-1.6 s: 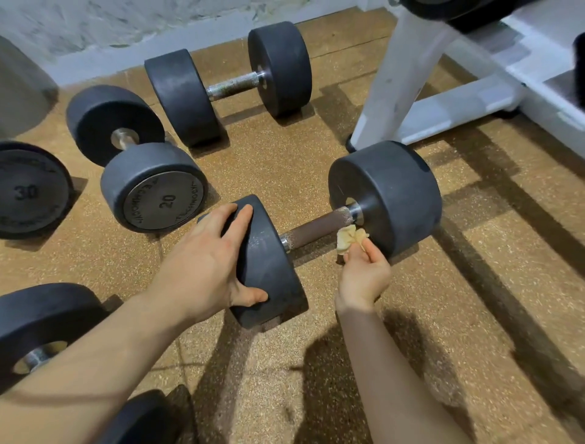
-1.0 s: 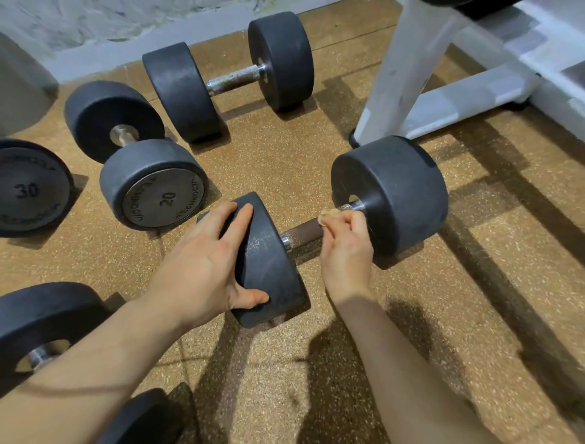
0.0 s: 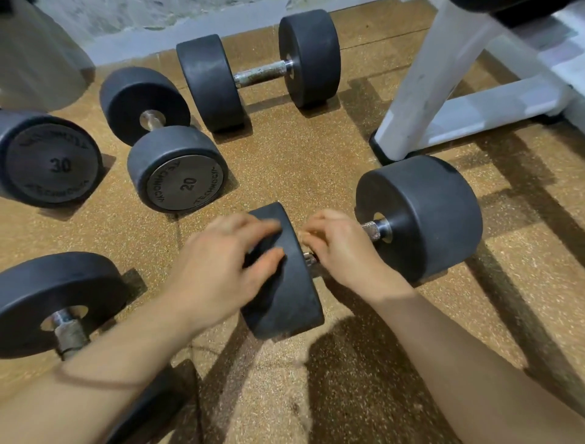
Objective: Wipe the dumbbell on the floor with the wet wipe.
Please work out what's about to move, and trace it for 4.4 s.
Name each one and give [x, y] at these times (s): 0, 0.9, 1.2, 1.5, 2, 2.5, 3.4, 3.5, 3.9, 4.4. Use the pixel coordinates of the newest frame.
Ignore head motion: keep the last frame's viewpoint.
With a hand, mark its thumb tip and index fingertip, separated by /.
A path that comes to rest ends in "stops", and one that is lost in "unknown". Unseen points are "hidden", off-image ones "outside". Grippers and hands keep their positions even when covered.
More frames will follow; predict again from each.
yellowish wet wipe: [323, 250] [361, 277] [338, 305] [352, 296] [376, 280] [367, 307] [438, 327] [445, 320] [380, 300] [388, 322]
black dumbbell with brownish handle: [346, 244] [357, 289] [365, 290] [368, 294] [372, 312] [382, 343] [380, 334] [380, 334] [383, 329] [378, 334]
left hand: [288, 254]/[278, 214] [323, 344]/[288, 237] [333, 356]/[291, 242] [325, 341]/[290, 250] [342, 387]/[308, 293] [359, 443]/[323, 328] [414, 303]/[435, 307] [427, 310]/[431, 312] [363, 366]/[343, 289] [332, 403]/[322, 273]
right hand: [305, 237]/[300, 236] [379, 287]/[367, 265] [360, 309]/[342, 285] [340, 311]/[326, 291] [349, 326]/[361, 316] [404, 341]/[385, 313] [430, 369]/[433, 338] [418, 356]/[432, 316] [403, 326]/[397, 324] [388, 312]/[390, 316]

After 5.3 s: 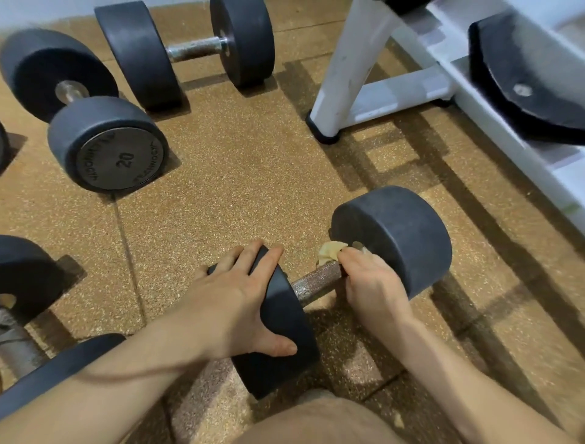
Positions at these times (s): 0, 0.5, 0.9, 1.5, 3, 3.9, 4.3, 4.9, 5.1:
yellowish wet wipe: [331, 252] [344, 251] [340, 241] [313, 237] [304, 215] [289, 182] [288, 163] [256, 199] [249, 194]
black dumbbell with brownish handle: [324, 277] [323, 267] [320, 263] [309, 258] [292, 227] [276, 189] [267, 177] [276, 182] [281, 189]
left hand: [299, 351]/[281, 238] [285, 327]/[273, 226] [280, 316]/[270, 221] [275, 293]/[271, 209] [248, 288]/[239, 186] [240, 241]/[222, 146] [233, 225]/[211, 135] [241, 231]/[216, 148] [233, 227]/[222, 167]
right hand: [357, 271]/[343, 261] [375, 275]/[382, 276] [373, 270]/[383, 274] [331, 246]/[327, 240] [314, 222]/[303, 212] [296, 183]/[293, 175] [294, 171]/[291, 161] [263, 193]/[255, 191] [255, 206]/[243, 203]

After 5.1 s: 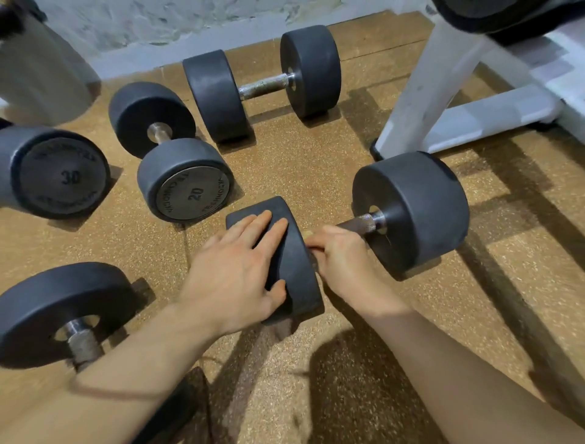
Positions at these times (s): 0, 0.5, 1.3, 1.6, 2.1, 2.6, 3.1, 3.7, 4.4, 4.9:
yellowish wet wipe: [308, 235] hidden hidden hidden [413, 297] [272, 301] hidden outside [137, 122] [157, 139]
black dumbbell with brownish handle: [342, 232] [357, 259] [377, 305] [379, 308] [384, 308] [397, 336] [397, 343] [397, 343] hidden hidden
left hand: [291, 279]/[283, 212] [306, 280]/[291, 223] [345, 376]/[322, 268] [349, 390]/[324, 281] [333, 362]/[292, 279] [223, 332]/[238, 311] unknown
right hand: [313, 248]/[301, 245] [336, 275]/[323, 262] [409, 295]/[404, 288] [431, 329]/[434, 326] [423, 328]/[421, 320] [276, 295]/[271, 286] unknown

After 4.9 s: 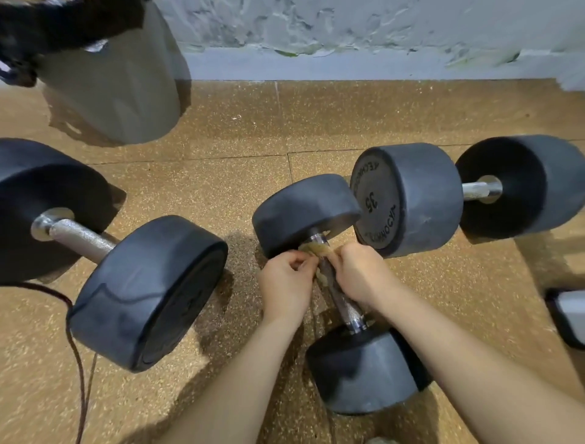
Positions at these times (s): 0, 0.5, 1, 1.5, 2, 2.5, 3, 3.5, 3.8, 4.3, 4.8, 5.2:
yellowish wet wipe: [316, 251] [329, 262] [348, 312] [347, 300] [333, 286] [328, 259] [347, 286] [325, 269] [320, 278] [293, 263] [310, 285] [405, 305]
black dumbbell marked 20: [336, 287] [336, 287] [336, 287] [336, 287] [336, 287] [336, 287] [339, 291] [327, 302] [313, 308] [315, 313] [332, 307] [354, 287]
left hand: [313, 255]/[317, 256] [333, 273]/[334, 274] [349, 319]/[354, 315] [351, 315]/[351, 314] [319, 281]/[322, 283] [312, 256]/[312, 256] [413, 361]/[384, 305] [365, 387]/[349, 340] [368, 377]/[327, 338] [354, 391]/[316, 354] [383, 386]/[347, 347] [394, 405]/[393, 348]
right hand: [328, 255]/[334, 267] [334, 266]/[338, 269] [354, 302]/[354, 302] [342, 308]/[354, 307] [357, 277]/[350, 279] [337, 250]/[338, 249] [353, 288]/[352, 291] [329, 266]/[330, 268] [318, 282]/[319, 285] [307, 267]/[292, 272] [322, 297]/[310, 312] [386, 294]/[369, 313]

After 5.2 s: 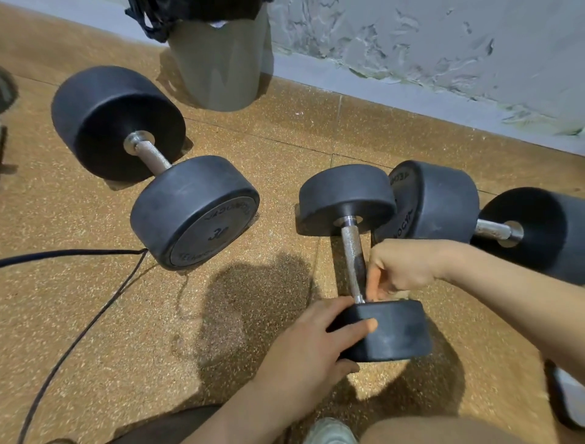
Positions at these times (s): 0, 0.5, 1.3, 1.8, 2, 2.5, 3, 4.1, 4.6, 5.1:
yellowish wet wipe: [395, 296] [334, 241] [348, 227] [353, 299] [343, 298] [356, 290] [338, 292] [310, 298] [319, 233] [323, 267]
black dumbbell marked 20: [354, 260] [355, 263] [353, 263] [347, 262] [345, 261] [351, 261] [335, 262] [318, 262] [333, 264] [341, 265]
left hand: [357, 367]/[371, 317] [355, 362]/[369, 315] [358, 363]/[363, 311] [340, 361]/[353, 315] [335, 360]/[345, 315] [365, 373]/[363, 317] [340, 348]/[311, 319] [319, 330]/[278, 310] [361, 329]/[313, 299] [341, 327]/[320, 314]
right hand: [380, 282]/[360, 294] [352, 235]/[341, 233] [363, 226]/[356, 224] [370, 290]/[355, 297] [361, 286]/[345, 293] [371, 290]/[361, 293] [361, 299]/[355, 296] [329, 299]/[322, 300] [334, 224]/[330, 226] [338, 264]/[329, 266]

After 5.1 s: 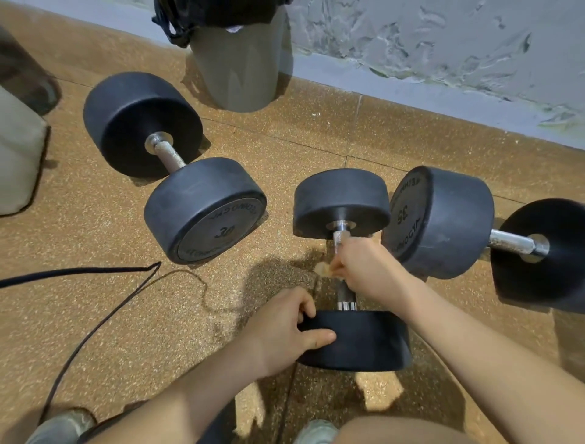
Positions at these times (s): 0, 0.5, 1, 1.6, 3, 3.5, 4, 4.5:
yellowish wet wipe: [324, 270] [308, 283] [171, 116] [167, 133] [159, 177] [164, 189] [169, 201] [154, 145]
black dumbbell marked 20: [344, 269] [343, 243] stops
black dumbbell marked 30: [172, 160] [172, 160] [172, 160] [167, 152] [134, 165] [122, 172] [132, 163] [158, 158]
left hand: [333, 332]/[313, 317] [194, 167]/[184, 178] [62, 113]/[63, 121] [135, 123]/[135, 93] [100, 143]/[93, 108] [83, 147]/[71, 126] [100, 140]/[91, 102] [118, 140]/[105, 95]
right hand: [339, 268]/[331, 270] [309, 274]/[308, 281] [178, 100]/[172, 105] [160, 141]/[162, 144] [166, 169]/[170, 166] [168, 188]/[174, 186] [166, 193]/[185, 180] [161, 142]/[167, 142]

